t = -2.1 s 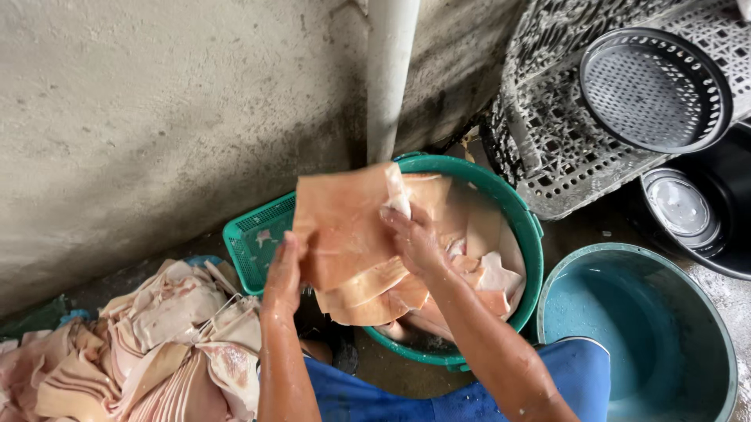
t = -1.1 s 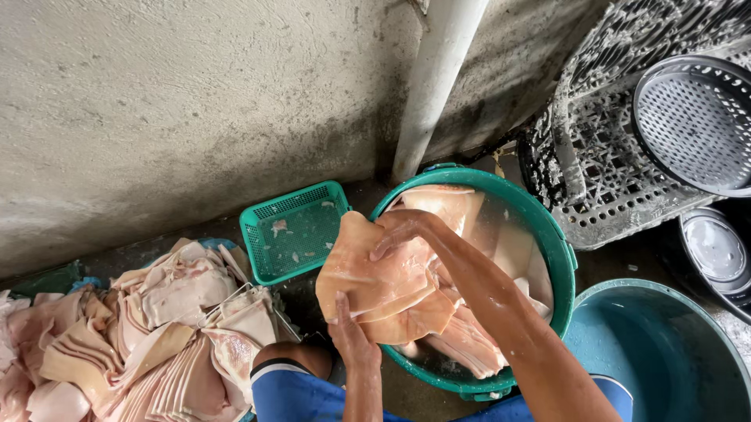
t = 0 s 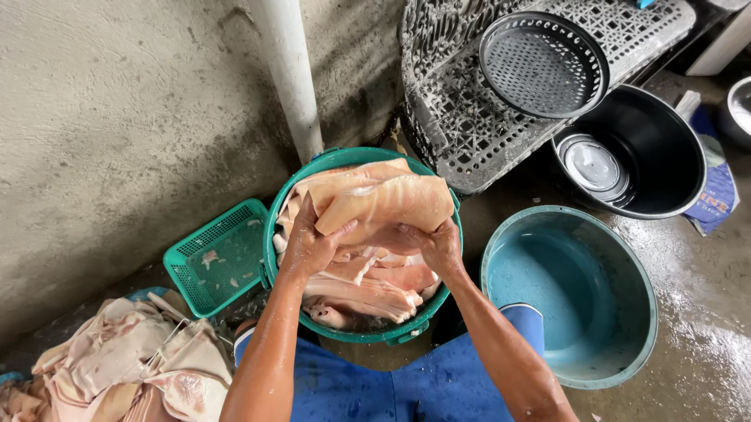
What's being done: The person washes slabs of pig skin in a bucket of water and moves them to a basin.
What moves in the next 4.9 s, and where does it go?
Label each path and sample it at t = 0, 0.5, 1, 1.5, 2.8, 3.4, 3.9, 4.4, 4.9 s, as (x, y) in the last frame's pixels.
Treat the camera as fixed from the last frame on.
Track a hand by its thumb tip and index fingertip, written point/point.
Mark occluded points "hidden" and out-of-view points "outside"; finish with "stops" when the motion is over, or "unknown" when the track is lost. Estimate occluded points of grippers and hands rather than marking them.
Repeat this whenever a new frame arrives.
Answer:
stack of pig skin slabs: (378, 205) (377, 209) (375, 207) (374, 207) (383, 208) (505, 195) (604, 237) (591, 267) (565, 276)
left hand: (356, 219)/(341, 186) (353, 225)/(339, 189) (349, 223)/(337, 189) (348, 223)/(334, 186) (354, 222)/(339, 186) (497, 184)/(498, 152) (606, 211)/(614, 193) (597, 245)/(599, 234) (562, 280)/(589, 258)
right hand: (402, 225)/(405, 210) (400, 228)/(403, 214) (399, 229)/(402, 215) (399, 229)/(400, 217) (403, 234)/(404, 225) (516, 235)/(522, 223) (612, 267)/(629, 259) (604, 284)/(615, 281) (564, 291)/(589, 292)

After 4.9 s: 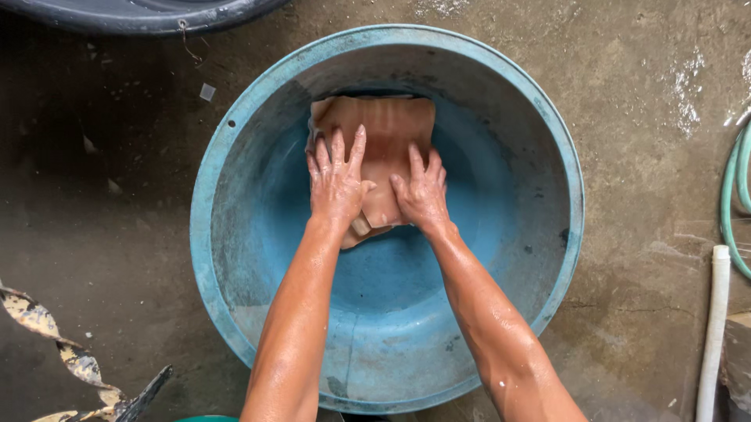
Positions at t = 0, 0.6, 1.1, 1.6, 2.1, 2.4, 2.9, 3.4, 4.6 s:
stack of pig skin slabs: (373, 164) (385, 202) stops
left hand: (374, 187)/(361, 126) (327, 254)/(277, 176) outside outside outside outside outside outside outside
right hand: (394, 181)/(416, 144) (355, 237)/(386, 173) outside outside outside outside outside outside outside

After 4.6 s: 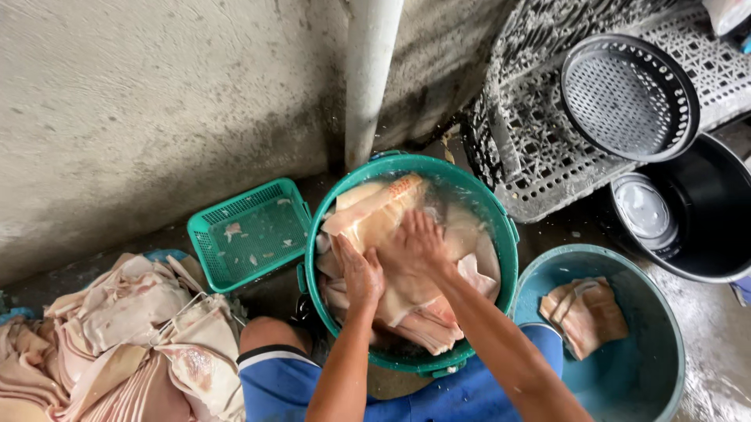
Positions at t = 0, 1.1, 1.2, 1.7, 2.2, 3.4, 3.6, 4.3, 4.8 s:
wide pale pig skin slab: (387, 240) (408, 247) (414, 251) (401, 221) (418, 242) (411, 241) (422, 237) (417, 240) (410, 219)
left hand: (374, 250)/(339, 235) (405, 276)/(376, 245) (411, 273)/(381, 244) (359, 230)/(385, 221) (361, 248)/(363, 242) (364, 251)/(367, 239) (362, 252)/(366, 242) (361, 243)/(372, 234) (385, 224)/(372, 221)
right hand: (399, 232)/(408, 213) (415, 232)/(430, 211) (428, 228)/(427, 203) (412, 266)/(396, 249) (381, 238)/(383, 224) (433, 209)/(429, 218) (385, 240)/(390, 224) (405, 296)/(406, 247) (430, 200)/(427, 184)

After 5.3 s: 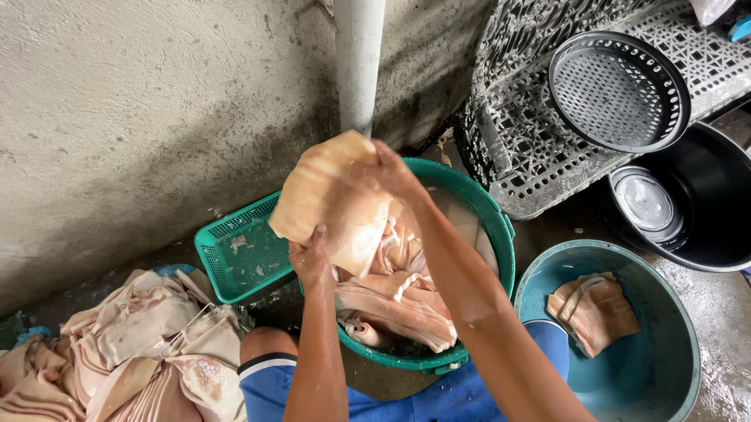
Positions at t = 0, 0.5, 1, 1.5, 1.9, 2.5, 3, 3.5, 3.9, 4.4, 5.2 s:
wide pale pig skin slab: (334, 202) (329, 213) (328, 222) (321, 241) (321, 248) (323, 244) (313, 242) (330, 236) stops
square pig skin slab with red marks: hidden hidden hidden hidden hidden hidden hidden hidden hidden (412, 225) (397, 212)
left hand: (324, 228)/(302, 215) (325, 233)/(317, 234) (315, 243)/(305, 245) (319, 277)/(310, 276) (304, 288)/(271, 296) (298, 277)/(263, 274) (328, 279)/(301, 257) (373, 269)/(365, 251) (413, 273)/(397, 245) (431, 271)/(414, 272) (382, 212)/(377, 211)
right hand: (367, 179)/(361, 150) (369, 209)/(383, 172) (339, 221)/(337, 196) (344, 225)/(347, 200) (338, 226)/(339, 200) (349, 222)/(349, 209) (335, 237)/(327, 208) (416, 264)/(416, 250) (410, 248)/(418, 227) (435, 256)/(439, 256) (425, 199)/(432, 182)

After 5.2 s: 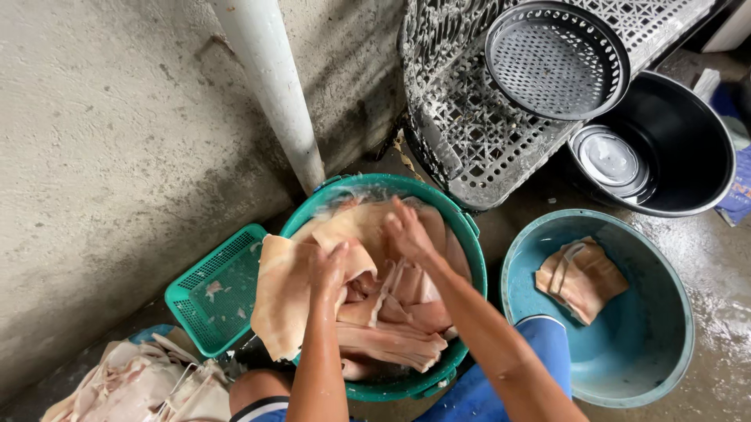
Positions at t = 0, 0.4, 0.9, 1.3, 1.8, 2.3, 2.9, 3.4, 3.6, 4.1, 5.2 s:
square pig skin slab with red marks: (364, 237) (365, 239) (369, 239) (373, 237) (361, 244) (393, 190) (381, 239) (388, 233) (379, 244) (373, 237) (383, 234)
left hand: (346, 241)/(343, 240) (334, 242)/(332, 244) (331, 240)/(335, 243) (331, 240)/(334, 242) (347, 255)/(344, 250) (360, 222)/(359, 214) (341, 262)/(332, 249) (339, 264)/(341, 253) (346, 259)/(340, 249) (338, 252)/(342, 250) (340, 259)/(345, 262)
right hand: (389, 218)/(393, 198) (347, 252)/(346, 229) (358, 255)/(354, 239) (348, 259)/(346, 247) (377, 247)/(378, 239) (420, 190)/(437, 183) (372, 251)/(370, 235) (360, 267)/(346, 242) (371, 235)/(373, 210) (372, 237)/(378, 208) (369, 290)/(367, 249)

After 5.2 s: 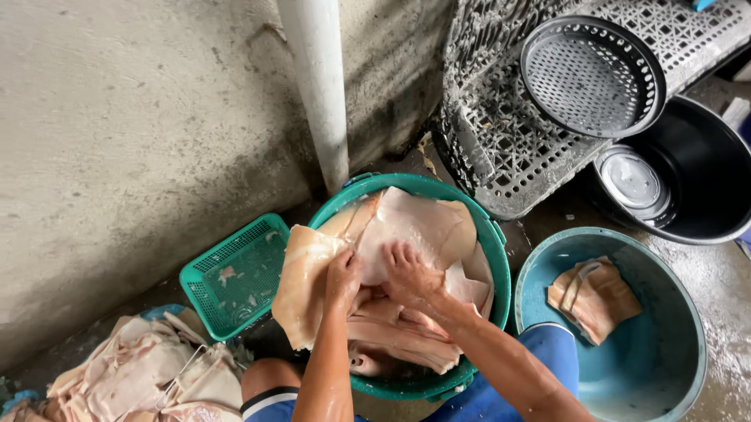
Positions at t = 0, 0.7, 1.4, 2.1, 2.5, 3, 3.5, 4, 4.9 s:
square pig skin slab with red marks: (405, 234) (333, 219) (325, 265) stops
pinkish pig skin slab: hidden hidden (442, 293) (456, 287) (421, 245) (400, 244) (402, 239) (402, 245) (438, 195)
left hand: (360, 256)/(364, 259) (276, 235)/(304, 226) (351, 269)/(338, 258) (432, 308)/(422, 285) (400, 245)/(398, 243) (372, 244)/(372, 242) (368, 249)/(377, 241) (359, 241)/(369, 244) (415, 211)/(435, 199)
right hand: (387, 289)/(388, 248) (365, 209)/(357, 188) (429, 293)/(424, 268) (420, 300)/(428, 289) (410, 217)/(401, 179) (413, 229)/(419, 205) (384, 238)/(381, 199) (393, 256)/(389, 214) (452, 199)/(458, 182)

